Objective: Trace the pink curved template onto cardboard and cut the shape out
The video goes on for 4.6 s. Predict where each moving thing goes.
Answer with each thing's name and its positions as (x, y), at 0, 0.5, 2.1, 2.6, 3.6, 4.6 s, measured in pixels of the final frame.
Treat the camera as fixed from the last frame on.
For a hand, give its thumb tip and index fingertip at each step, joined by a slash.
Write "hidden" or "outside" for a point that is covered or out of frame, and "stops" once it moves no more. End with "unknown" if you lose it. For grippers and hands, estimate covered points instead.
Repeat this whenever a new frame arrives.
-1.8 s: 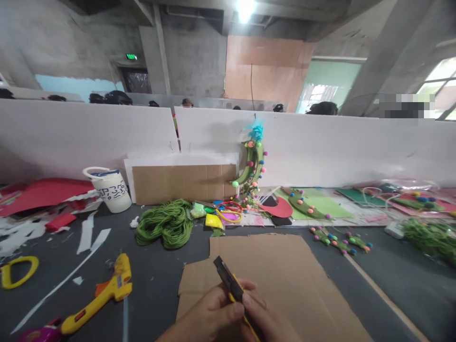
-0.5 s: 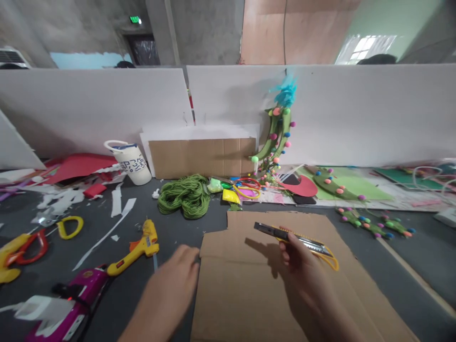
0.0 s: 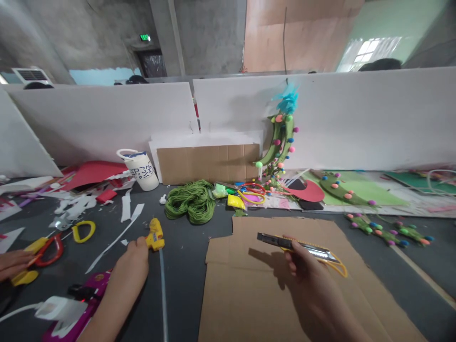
yellow and black utility knife: (302, 250) (304, 248) hidden (264, 231) (268, 242) (281, 252)
yellow hot glue gun: (147, 240) (154, 230) stops
left hand: (149, 251)/(148, 249) (183, 242)/(185, 230) (226, 295)/(227, 257) (245, 288)/(238, 256) (248, 284)/(241, 251) (243, 290)/(240, 248)

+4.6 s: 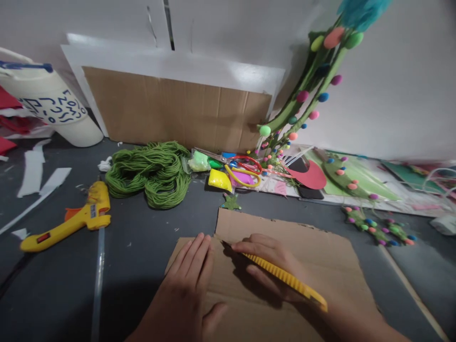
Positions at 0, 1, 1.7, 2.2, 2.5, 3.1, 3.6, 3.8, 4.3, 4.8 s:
yellow and black utility knife: (276, 272) (280, 274) (296, 288) (303, 278) (302, 293) (316, 323) (324, 333) outside outside outside
left hand: (213, 297)/(216, 249) (233, 279)/(231, 227) (234, 279)/(230, 224) (236, 269)/(228, 223) (232, 245)/(237, 219) (231, 243)/(234, 215) (234, 251)/(233, 220) (246, 257)/(243, 224) (254, 254)/(258, 225) (253, 253)/(256, 224)
right hand: (247, 270)/(231, 251) (252, 270)/(236, 251) (266, 279)/(253, 260) (274, 277)/(257, 262) (272, 282)/(257, 262) (283, 296)/(268, 274) (292, 306)/(275, 283) (287, 310)/(273, 293) (284, 317)/(273, 305) (284, 337)/(274, 327)

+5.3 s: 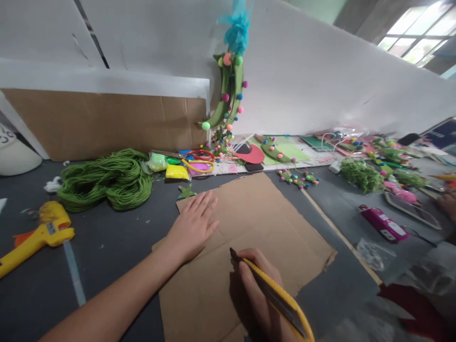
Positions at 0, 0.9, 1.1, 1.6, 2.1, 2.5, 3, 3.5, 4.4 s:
yellow and black utility knife: (274, 292) (265, 295) (263, 302) outside (280, 338) (264, 333) outside outside (300, 261)
left hand: (217, 222)/(217, 200) (228, 236)/(230, 214) (228, 236)/(229, 215) (229, 235)/(229, 215) (228, 237)/(229, 216) (224, 249)/(225, 227) (219, 264)/(220, 240) (220, 264)/(220, 239) (208, 275)/(212, 245)
right hand: (242, 261)/(237, 263) (239, 273)/(232, 273) (239, 279)/(233, 280) (243, 309)/(236, 314) (243, 315)/(237, 319) (234, 315)/(228, 317) (238, 329)/(230, 335) outside (273, 253)/(263, 247)

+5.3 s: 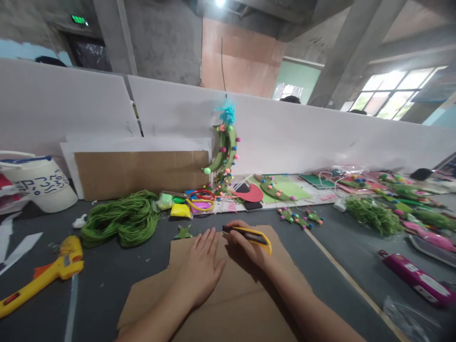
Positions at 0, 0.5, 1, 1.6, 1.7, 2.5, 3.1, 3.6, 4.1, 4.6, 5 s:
yellow and black utility knife: (249, 236) (245, 244) (245, 250) (252, 256) (254, 259) (262, 270) (271, 273) (262, 266) (271, 289) (271, 282) (268, 288)
notched brown cardboard sheet: (224, 294) (224, 294) (224, 294) (224, 294) (224, 294) (224, 294) (224, 294) (221, 303) stops
left hand: (224, 260)/(219, 234) (225, 257)/(221, 235) (225, 257)/(221, 235) (225, 257)/(221, 236) (225, 257)/(222, 235) (224, 258)/(220, 235) (223, 255)/(218, 233) (225, 273)/(225, 246) (225, 271)/(224, 244) (227, 272)/(225, 245) (232, 282)/(233, 254)
right hand: (232, 232)/(228, 229) (229, 237)/(226, 234) (230, 241)/(227, 238) (234, 248)/(230, 244) (235, 250)/(231, 246) (240, 258)/(234, 254) (246, 264)/(241, 258) (242, 260)/(236, 257) (246, 273)/(241, 269) (248, 268)/(243, 265) (244, 269)/(242, 267)

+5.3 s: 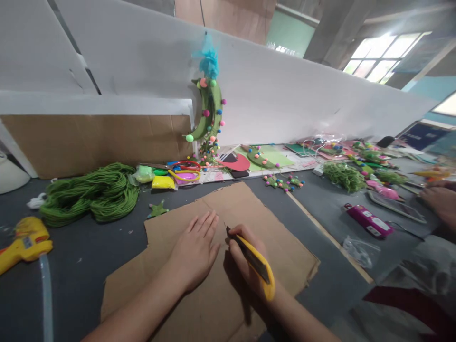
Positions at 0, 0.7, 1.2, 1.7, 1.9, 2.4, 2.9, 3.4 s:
yellow and black utility knife: (254, 259) (262, 277) (262, 280) (263, 303) (264, 315) (265, 320) outside outside
left hand: (219, 243)/(219, 220) (218, 250)/(225, 231) (220, 256)/(226, 234) (219, 256)/(224, 233) (219, 256)/(224, 232) (218, 260)/(223, 237) (223, 272)/(228, 247) (224, 278)/(230, 251)
right hand: (231, 243)/(230, 239) (233, 253)/(232, 254) (229, 258)/(233, 267) (227, 274)/(231, 283) (228, 283)/(232, 293) (232, 288)/(233, 301) (231, 316)/(232, 328) outside

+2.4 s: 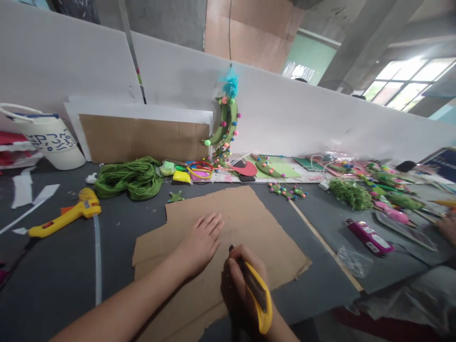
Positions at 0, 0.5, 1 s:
yellow and black utility knife: (254, 286) (248, 314) outside
left hand: (221, 243)/(227, 226) (224, 252)/(230, 234) (225, 257)/(231, 237)
right hand: (231, 260)/(230, 270) (228, 280)/(228, 288) (232, 330)/(234, 341)

